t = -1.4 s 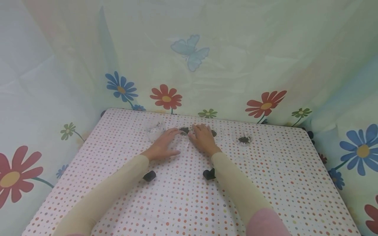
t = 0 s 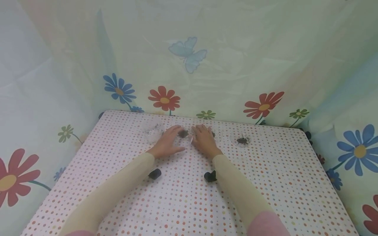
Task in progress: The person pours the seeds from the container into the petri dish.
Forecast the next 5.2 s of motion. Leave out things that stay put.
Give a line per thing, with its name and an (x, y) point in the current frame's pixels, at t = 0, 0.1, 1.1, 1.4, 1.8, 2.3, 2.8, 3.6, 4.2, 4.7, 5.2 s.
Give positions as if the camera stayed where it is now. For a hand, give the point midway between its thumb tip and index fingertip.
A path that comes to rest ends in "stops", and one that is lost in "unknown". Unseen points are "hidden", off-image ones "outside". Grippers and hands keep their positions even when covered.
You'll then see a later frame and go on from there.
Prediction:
right hand: (199, 132) (199, 132) (203, 132) (204, 133) (206, 134) (208, 135) (210, 136) (214, 137) (219, 140) (221, 145) (221, 152)

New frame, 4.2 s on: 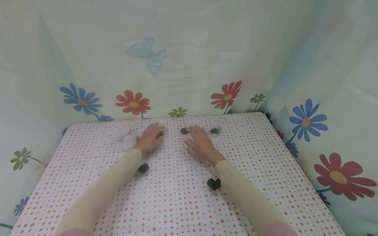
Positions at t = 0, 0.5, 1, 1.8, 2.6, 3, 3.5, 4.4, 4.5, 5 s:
clear petri dish lid: hidden (192, 160) (192, 160) (192, 160) (191, 158) (190, 158) (190, 156) (191, 152) (191, 152) (191, 147)
right hand: (194, 135) (197, 138) (197, 145) (192, 154) (191, 160) (191, 160) (190, 157) (193, 154) (193, 153) (193, 148)

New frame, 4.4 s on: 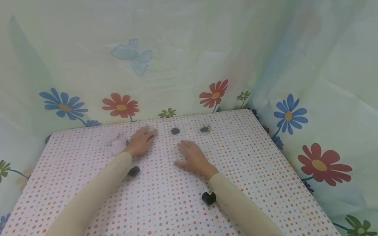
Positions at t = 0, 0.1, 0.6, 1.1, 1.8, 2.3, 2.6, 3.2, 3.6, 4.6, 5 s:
clear petri dish lid: (182, 152) (183, 151) (182, 147) (180, 142) (177, 138) (177, 136) (177, 135) (177, 135) (177, 135) (176, 132) (176, 132)
right hand: (184, 153) (184, 153) (184, 147) (184, 142) (183, 137) (183, 136) (183, 136) (183, 135) (183, 134) (182, 132) (182, 131)

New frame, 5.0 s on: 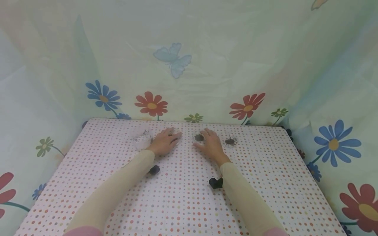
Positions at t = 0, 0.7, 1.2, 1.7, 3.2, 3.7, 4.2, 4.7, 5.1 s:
right hand: (206, 138) (205, 136) (205, 135) (205, 136) (213, 140) (217, 141) (223, 145) (227, 149) (234, 156)

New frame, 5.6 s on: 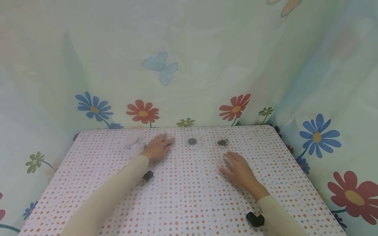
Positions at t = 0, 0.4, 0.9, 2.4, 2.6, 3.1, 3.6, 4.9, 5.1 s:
clear petri dish lid: (227, 164) (227, 166) (227, 167) (227, 166) (227, 166) (227, 165) (228, 162) (228, 157) (228, 156)
right hand: (231, 162) (228, 165) (227, 169) (228, 167) (228, 167) (229, 165) (229, 162) (231, 158) (231, 157)

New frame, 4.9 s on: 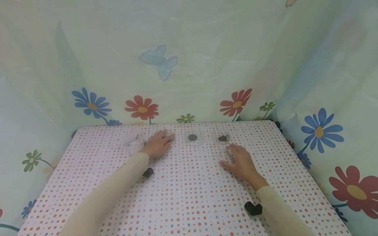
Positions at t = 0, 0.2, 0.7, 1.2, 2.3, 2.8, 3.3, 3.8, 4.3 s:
clear petri dish lid: (229, 153) (229, 152) (228, 150) (228, 148) (226, 146) stops
right hand: (232, 155) (232, 153) (232, 151) (233, 149) (231, 146) (231, 145) stops

